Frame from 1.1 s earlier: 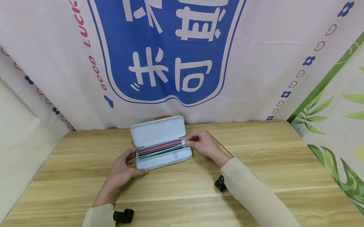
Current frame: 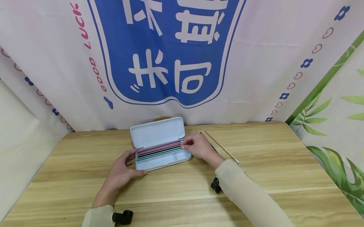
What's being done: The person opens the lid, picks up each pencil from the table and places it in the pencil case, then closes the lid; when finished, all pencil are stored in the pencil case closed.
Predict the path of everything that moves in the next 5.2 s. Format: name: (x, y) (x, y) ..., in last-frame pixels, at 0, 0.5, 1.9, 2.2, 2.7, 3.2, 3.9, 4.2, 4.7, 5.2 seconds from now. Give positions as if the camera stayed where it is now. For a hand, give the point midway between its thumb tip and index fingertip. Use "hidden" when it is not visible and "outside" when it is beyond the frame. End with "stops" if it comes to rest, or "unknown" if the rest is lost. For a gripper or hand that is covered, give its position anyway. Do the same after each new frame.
yellow pencil: (221, 147) (221, 147) (221, 147) (222, 147) (222, 146) (222, 146) (221, 147) (223, 144) (224, 142) (227, 133)
right hand: (177, 146) (198, 135) (230, 153) (230, 156) (229, 159) (228, 160) (228, 160) (229, 158) (231, 154) (234, 149)

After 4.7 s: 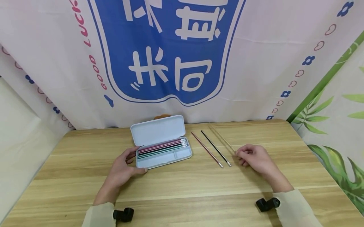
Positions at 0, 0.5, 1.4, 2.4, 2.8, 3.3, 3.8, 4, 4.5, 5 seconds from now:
yellow pencil: (224, 140) (227, 131) (197, 135) (163, 149) stops
right hand: (231, 153) (235, 147) (211, 143) (179, 141) (176, 144) (176, 144) (194, 124) (208, 125) (219, 146) (219, 155)

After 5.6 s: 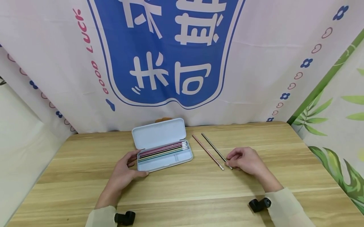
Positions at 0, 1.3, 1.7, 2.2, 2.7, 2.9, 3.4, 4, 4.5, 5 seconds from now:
black pencil: (217, 151) (222, 149) (221, 149) (222, 148) (223, 145) (224, 138) (220, 137) (187, 139) (165, 146) (163, 151)
right hand: (221, 162) (228, 161) (228, 160) (229, 159) (230, 155) (232, 151) (228, 149) (201, 142) (183, 142) (176, 145)

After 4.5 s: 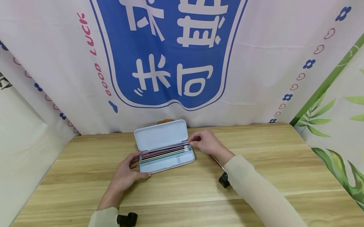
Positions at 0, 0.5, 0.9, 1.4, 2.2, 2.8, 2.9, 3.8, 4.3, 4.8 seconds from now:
pink pencil: (214, 158) (214, 158) (214, 158) (214, 158) (214, 158) (214, 158) (210, 154) (209, 153) (211, 149) (218, 137)
right hand: (185, 143) (178, 146) (176, 147) (178, 146) (213, 155) (216, 159) (215, 162) (217, 164) (219, 161) (226, 151)

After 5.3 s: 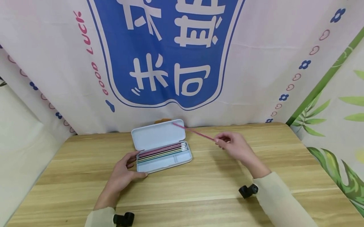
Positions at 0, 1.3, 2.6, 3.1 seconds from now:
light blue pencil case: hidden (162, 147) (163, 156) (163, 157)
pink pencil: (196, 132) (162, 149) hidden hidden
right hand: (210, 140) (174, 144) (178, 141) (178, 150)

